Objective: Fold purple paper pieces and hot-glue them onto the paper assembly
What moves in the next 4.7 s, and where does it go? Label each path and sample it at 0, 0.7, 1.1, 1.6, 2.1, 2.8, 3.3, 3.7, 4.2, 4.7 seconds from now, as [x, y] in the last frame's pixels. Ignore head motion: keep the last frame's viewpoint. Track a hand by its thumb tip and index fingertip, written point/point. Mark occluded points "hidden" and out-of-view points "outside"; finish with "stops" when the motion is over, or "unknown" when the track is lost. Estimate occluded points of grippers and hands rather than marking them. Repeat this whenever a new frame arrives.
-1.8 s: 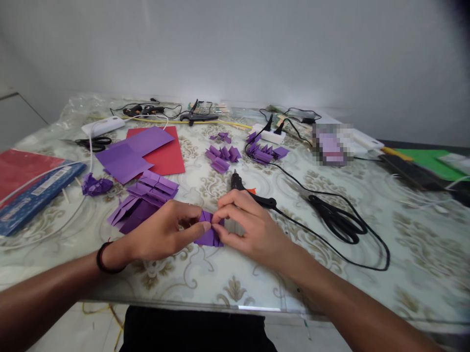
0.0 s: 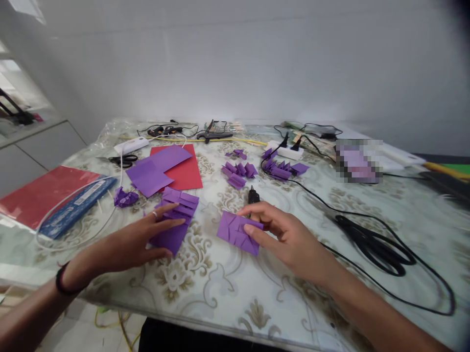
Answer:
small folded purple paper piece: [239, 233] [247, 235] [252, 244] [252, 244] [252, 244] [252, 244] [251, 246] [251, 241] [230, 254] [227, 255]
purple folded paper assembly: [173, 219] [188, 272] [188, 246] [189, 249] [189, 252] [207, 262] [208, 263] [209, 262] [206, 264] [205, 271]
left hand: [168, 249]/[184, 220] [201, 254]/[204, 252] [192, 223]/[191, 226] [195, 229]/[204, 221] [195, 230]/[202, 223] [201, 264]/[204, 227] [206, 277]/[224, 252] [208, 278]/[224, 248] [216, 278]/[216, 238] [213, 262]/[219, 251]
right hand: [244, 224]/[233, 219] [259, 237]/[249, 238] [256, 280]/[242, 278] [208, 348]/[217, 347] [208, 341]/[217, 342] unknown

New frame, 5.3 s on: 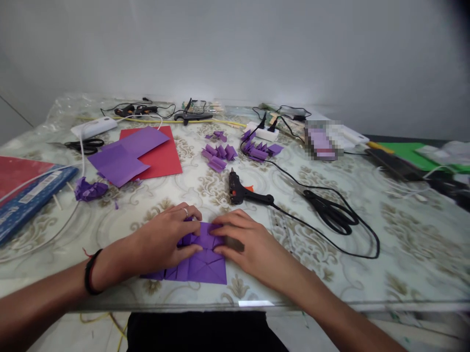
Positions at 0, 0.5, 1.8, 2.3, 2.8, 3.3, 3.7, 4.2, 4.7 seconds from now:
small folded purple paper piece: [209, 238] [188, 198] stops
black hot glue gun: [245, 194] [244, 193] [257, 211] [234, 229] [233, 233] [236, 231] [238, 229] [242, 223] [242, 225]
left hand: [196, 243]/[198, 241] [197, 241]/[207, 228] [193, 234]/[197, 226] [189, 232]/[195, 226] [189, 224]/[191, 221] [190, 215]/[178, 223] [191, 214]/[184, 220] [193, 218]/[195, 219] [193, 224]/[197, 222]
right hand: [215, 246]/[206, 237] [252, 195]/[246, 182] [243, 228]/[250, 221] [222, 243]/[244, 238] [224, 244]/[245, 240] [227, 245]/[247, 240] [230, 242]/[248, 238] [230, 238]/[248, 233] [227, 240]/[248, 235]

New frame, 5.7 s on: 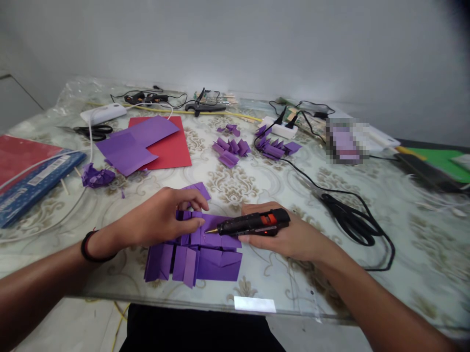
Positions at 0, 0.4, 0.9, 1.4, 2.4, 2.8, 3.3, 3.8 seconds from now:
black hot glue gun: [253, 224] [254, 217] [261, 214] [268, 213] [262, 210] [249, 215] [257, 214] [271, 215]
left hand: [201, 219]/[205, 213] [202, 219]/[206, 212] [201, 220]/[205, 212] [199, 217]/[203, 210] [196, 213]/[202, 211] [197, 216]/[204, 211] [196, 216]/[203, 212] [197, 200]/[199, 204]
right hand: [236, 239]/[256, 235] [236, 230]/[237, 226] [241, 224]/[238, 218] [250, 229]/[258, 224] [248, 223]/[245, 219] [237, 228]/[242, 227] [244, 224]/[244, 223] [258, 232]/[254, 224]

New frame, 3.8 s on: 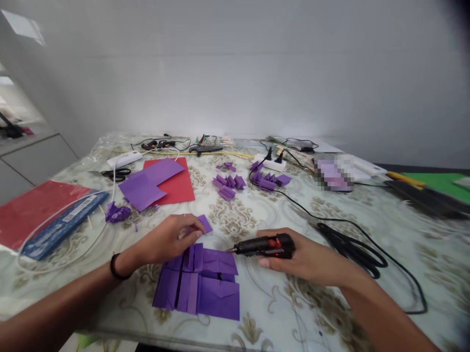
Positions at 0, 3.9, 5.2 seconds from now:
black hot glue gun: [266, 246] [242, 214] [244, 222]
left hand: [201, 232]/[203, 236] [243, 221]/[235, 213] [246, 231]/[238, 221]

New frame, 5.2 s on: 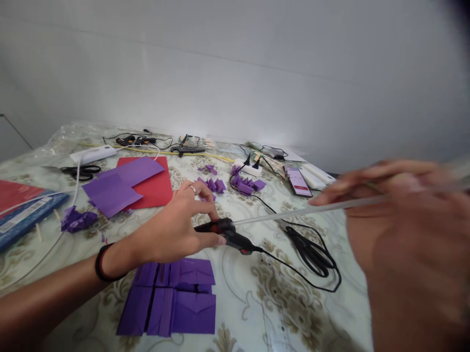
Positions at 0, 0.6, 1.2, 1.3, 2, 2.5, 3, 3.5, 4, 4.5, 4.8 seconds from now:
purple folded paper assembly: [169, 291] [169, 291] [169, 291] [169, 291] [174, 297] [174, 294] [175, 292] [174, 289] [175, 292] [176, 299] [176, 300]
black hot glue gun: [222, 232] [232, 241] [234, 250] [237, 255] [231, 271] [229, 275] [235, 271] [244, 264] [250, 257] [248, 255] [242, 256]
long translucent glue stick: hidden [325, 188] [331, 215] [332, 216] [309, 258] [305, 254] [309, 254] [317, 247] [321, 242] [324, 241] [319, 236]
left hand: [224, 241]/[216, 231] [234, 253]/[224, 245] [214, 236]/[222, 223] [196, 254]/[203, 233] [178, 288]/[178, 262] [179, 288]/[180, 257] [180, 284]/[189, 253] [181, 281]/[193, 250] [182, 285]/[192, 252] [182, 292]/[195, 260] [183, 294]/[194, 259]

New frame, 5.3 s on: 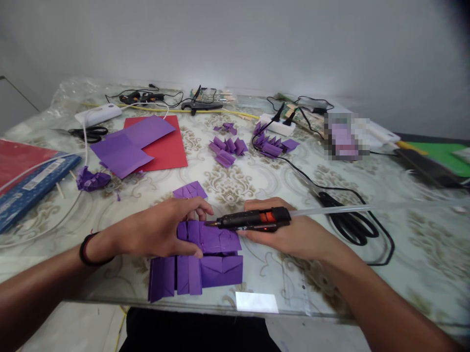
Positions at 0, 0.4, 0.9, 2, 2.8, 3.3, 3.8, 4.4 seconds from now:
purple folded paper assembly: [195, 258] [194, 254] [194, 254] [194, 254] [197, 254] [198, 250] [199, 250] [196, 246]
black hot glue gun: [256, 220] [253, 217] [251, 211] [248, 211] [243, 213] [249, 210] [250, 209] [266, 203]
long translucent glue stick: [382, 205] [398, 189] [432, 146] [389, 175] [372, 180] [377, 183] [382, 184] [391, 186]
left hand: [200, 252]/[213, 218] [208, 225]/[213, 208] [328, 196]/[310, 198] [244, 183]/[242, 193] [191, 244]/[191, 221] [193, 242]/[202, 216] [196, 245]/[212, 208] [195, 241]/[213, 207]
right hand: [236, 230]/[247, 226] [235, 233]/[238, 229] [243, 221]/[248, 224] [233, 227]/[230, 223] [229, 227]/[228, 222] [232, 224]/[227, 217] [232, 224]/[228, 218] [243, 217]/[238, 208]

